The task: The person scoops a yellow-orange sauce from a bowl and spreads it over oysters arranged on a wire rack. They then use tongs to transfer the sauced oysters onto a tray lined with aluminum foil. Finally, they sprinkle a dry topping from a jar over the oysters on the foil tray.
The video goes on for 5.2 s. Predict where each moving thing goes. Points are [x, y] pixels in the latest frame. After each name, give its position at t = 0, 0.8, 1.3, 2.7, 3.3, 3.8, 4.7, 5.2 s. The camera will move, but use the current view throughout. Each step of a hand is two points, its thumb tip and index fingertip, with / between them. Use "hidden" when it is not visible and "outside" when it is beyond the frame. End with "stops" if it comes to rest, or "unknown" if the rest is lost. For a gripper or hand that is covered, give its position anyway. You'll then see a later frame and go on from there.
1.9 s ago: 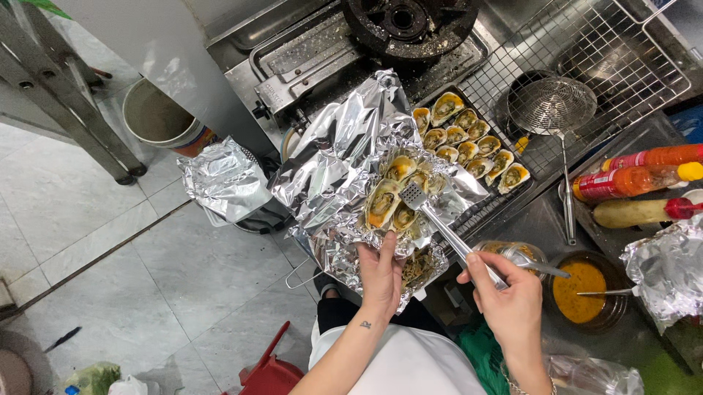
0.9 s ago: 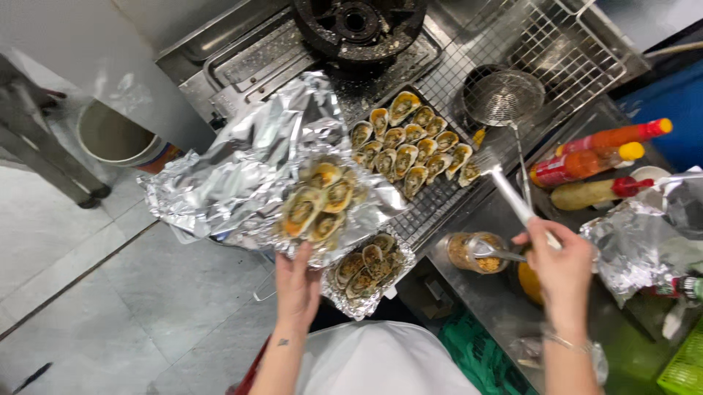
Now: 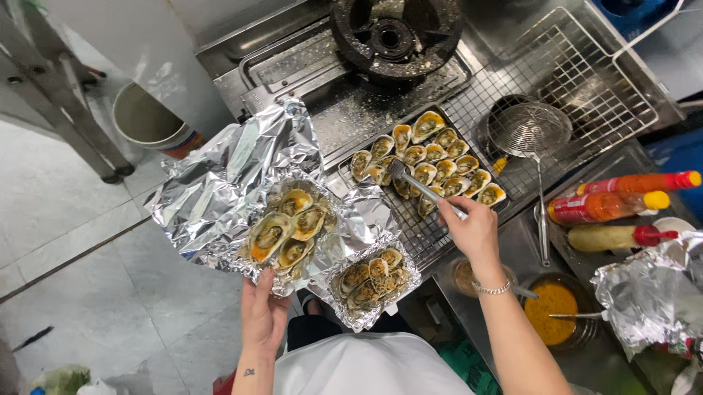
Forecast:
foil-lined tray of oysters with loose foil flap: [267, 203] [268, 210] [282, 208] [351, 203] [371, 224] [368, 222] [377, 187] [390, 210]
metal tongs with slotted tips: [426, 192] [427, 192] [447, 175] [458, 264] [453, 257] [467, 260] [499, 365] [505, 326]
sauced half-shell oyster: [373, 173] [377, 174] [386, 161] [379, 243] [375, 257] [375, 250] [380, 224] [397, 245]
left hand: [270, 272]/[259, 253] [272, 277]/[261, 259] [284, 272]/[276, 256] [348, 262]/[317, 251] [338, 267]/[337, 246] [335, 265]/[335, 244] [344, 245]/[330, 219] [356, 263]/[328, 242]
right hand: [441, 200]/[438, 215] [443, 202]/[440, 207] [471, 185]/[467, 186] [483, 277]/[477, 275] [481, 261]/[476, 265] [496, 274]/[489, 276] [487, 390]/[501, 389] [490, 341]/[506, 338]

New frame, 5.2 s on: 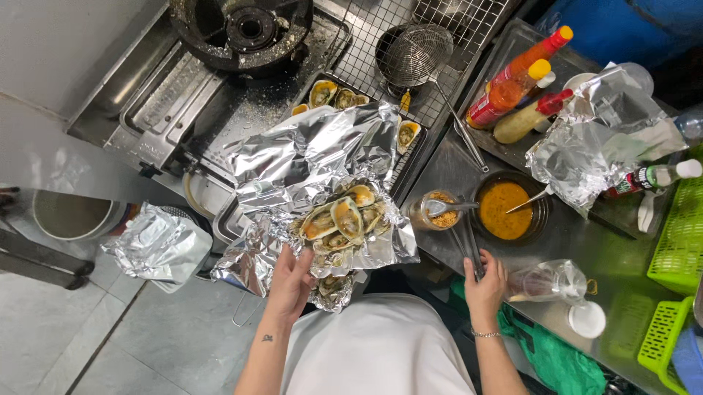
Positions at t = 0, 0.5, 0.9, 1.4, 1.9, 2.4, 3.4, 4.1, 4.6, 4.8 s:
foil-lined tray of oysters with loose foil flap: [324, 189] [307, 191] [306, 188] [327, 178] [332, 173] [346, 172] [362, 184] [364, 189] [359, 187] [335, 184]
metal spoon: [450, 206] [448, 204] [447, 208] [449, 211] [450, 215] [467, 216] [457, 199] [429, 199] [460, 184] [462, 206]
sauced half-shell oyster: [347, 217] [335, 219] [338, 214] [357, 200] [364, 195] [376, 195] [392, 206] [403, 213] [392, 205] [371, 201]
left hand: [310, 252]/[286, 245] [295, 259]/[292, 256] [304, 259]/[298, 260] [328, 241]/[319, 248] [337, 238]/[325, 251] [343, 241]/[337, 242] [354, 246]/[348, 230] [357, 252]/[352, 240] [354, 244]/[344, 227] [337, 241]/[332, 228]
right hand: [467, 259]/[481, 250] [458, 199]/[452, 196] [462, 207]/[452, 205] [459, 212]/[448, 212] [474, 206]/[462, 209] [493, 208]/[480, 208] [489, 186]/[476, 187] [460, 187]/[444, 189] [508, 198]/[495, 201] [493, 200]/[483, 199]

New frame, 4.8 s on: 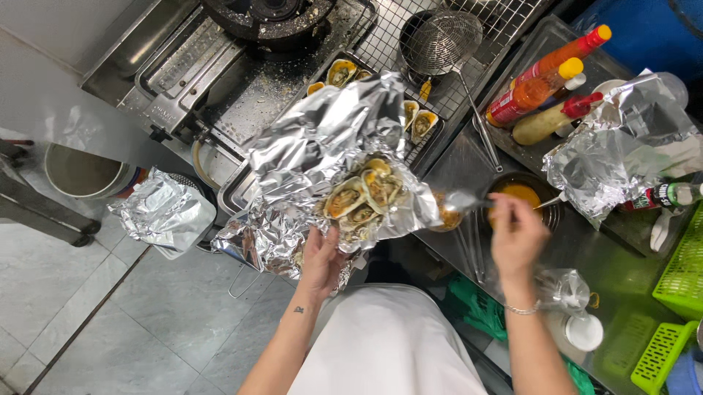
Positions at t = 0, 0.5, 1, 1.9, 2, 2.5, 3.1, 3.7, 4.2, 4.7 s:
foil-lined tray of oysters with loose foil flap: [343, 167] [346, 167] [350, 170] [344, 172] [343, 172] [329, 163] stops
metal spoon: [470, 202] [468, 202] [465, 201] [454, 203] [453, 204] [449, 204] [453, 205] [449, 208] [451, 203] [456, 205]
sauced half-shell oyster: [377, 189] [378, 189] [386, 188] [392, 174] [392, 174] [375, 169] stops
left hand: [338, 225]/[335, 211] [338, 230]/[329, 236] [351, 224]/[342, 224] [344, 225]/[336, 226] [343, 227]/[336, 226] [326, 228]/[318, 233] [324, 231]/[319, 231] [323, 230]/[315, 237] stops
right hand: [502, 199]/[491, 198] [439, 204]/[444, 200] [388, 211]/[392, 209] [397, 198]/[400, 192] [402, 197]/[405, 189] [462, 203]/[462, 197] [469, 206]/[463, 203] [461, 205]/[456, 204] [467, 195]/[460, 195] [481, 198]/[473, 198]

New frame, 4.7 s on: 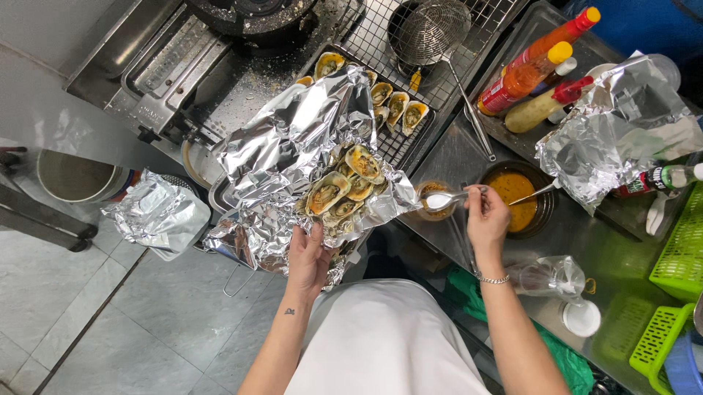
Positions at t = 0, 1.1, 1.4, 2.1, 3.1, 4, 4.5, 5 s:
foil-lined tray of oysters with loose foil flap: [317, 160] [317, 160] [318, 160] [334, 163] [338, 166] [314, 157] [315, 159] [321, 161]
metal spoon: [449, 197] [446, 196] [458, 192] [444, 183] [400, 205] [447, 196] [448, 200] [473, 190]
sauced half-shell oyster: [365, 163] [363, 163] [364, 164] [383, 168] [389, 166] [359, 156] [360, 158] [368, 163]
left hand: [317, 226]/[307, 239] [318, 226]/[306, 240] [318, 228]/[307, 239] [335, 230]/[326, 224] [345, 226]/[329, 211] [321, 226]/[315, 233] [321, 228]/[313, 238] [330, 223]/[320, 225]
right hand: [475, 190]/[466, 190] [464, 187]/[455, 189] [483, 188]/[470, 187] [471, 173]/[460, 174] [415, 200]/[404, 202] [452, 206]/[445, 199] [472, 196]/[462, 195] [504, 188]/[493, 185]

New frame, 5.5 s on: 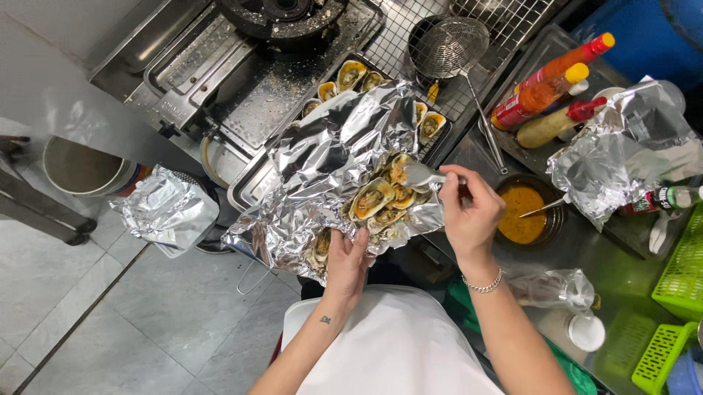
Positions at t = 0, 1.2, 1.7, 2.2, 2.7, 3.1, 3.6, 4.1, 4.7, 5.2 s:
foil-lined tray of oysters with loose foil flap: [357, 170] [223, 150] [193, 161] [196, 180] [227, 198] [232, 197] [256, 189] [317, 189] [312, 193] [250, 195]
metal tongs with slotted tips: [485, 242] [485, 242] [479, 241] [441, 165] [394, 154] [399, 157] [390, 146] [324, 194] [334, 172] [455, 144]
metal spoon: [428, 176] [454, 209] stops
sauced half-shell oyster: [400, 170] [277, 142] [247, 147] [243, 169] [274, 183] [284, 181] [313, 181] [362, 203] [356, 200] [302, 191]
sauced half-shell oyster: hidden [374, 150] [374, 150] [374, 150] [374, 150] [373, 150] [366, 144] [326, 212] [331, 210] [283, 208]
left hand: [365, 231]/[346, 215] [242, 223]/[237, 209] [227, 236]/[215, 220] [228, 256]/[218, 237] [253, 266]/[245, 247] [256, 262]/[250, 246] [264, 244]/[263, 227] [290, 241]/[277, 232] [289, 246]/[286, 229] [255, 257]/[253, 241]
right hand: [450, 173]/[440, 172] [476, 252]/[491, 242] [486, 271]/[496, 265] [477, 206]/[474, 202] [432, 168]/[437, 176] [437, 172]/[437, 171] [461, 165]/[456, 164] [426, 185]/[424, 192] [438, 177]/[432, 176] [485, 160]/[485, 166]

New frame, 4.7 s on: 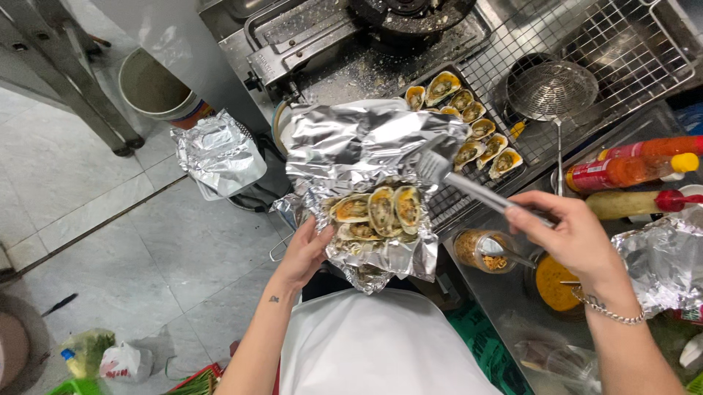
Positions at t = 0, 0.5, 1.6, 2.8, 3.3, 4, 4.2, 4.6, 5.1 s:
foil-lined tray of oysters with loose foil flap: [368, 187] [310, 169] [276, 178] [348, 178] [390, 186] [370, 158] [375, 154] [397, 168] [395, 168]
metal tongs with slotted tips: [481, 194] [552, 197] [407, 138] [364, 227] [426, 232] [558, 346] [568, 328] [652, 285] [652, 285]
sauced half-shell oyster: [408, 208] [359, 181] [328, 180] [392, 182] [430, 199] [414, 179] [415, 174] [437, 188] [436, 191]
sauced half-shell oyster: [381, 210] [335, 192] [308, 197] hidden [408, 213] [389, 183] [392, 180] [414, 193] [412, 197]
sauced half-shell oyster: hidden hidden [373, 127] [348, 210] [382, 218] [365, 198] [368, 193] [391, 206] [389, 210]
left hand: [332, 230]/[329, 212] [297, 229]/[297, 213] [276, 243]/[273, 224] [329, 227]/[327, 213] [358, 231]/[343, 228] [348, 214]/[337, 199] [353, 210]/[321, 196] [374, 217]/[357, 215] [373, 225]/[343, 215]
right hand: [510, 217]/[501, 214] [551, 214]/[547, 219] [427, 147]/[429, 153] [459, 219]/[453, 225] [479, 234]/[473, 238] [506, 372]/[518, 370] [495, 348]/[508, 348] [520, 302]/[532, 299] [520, 248]/[512, 244]

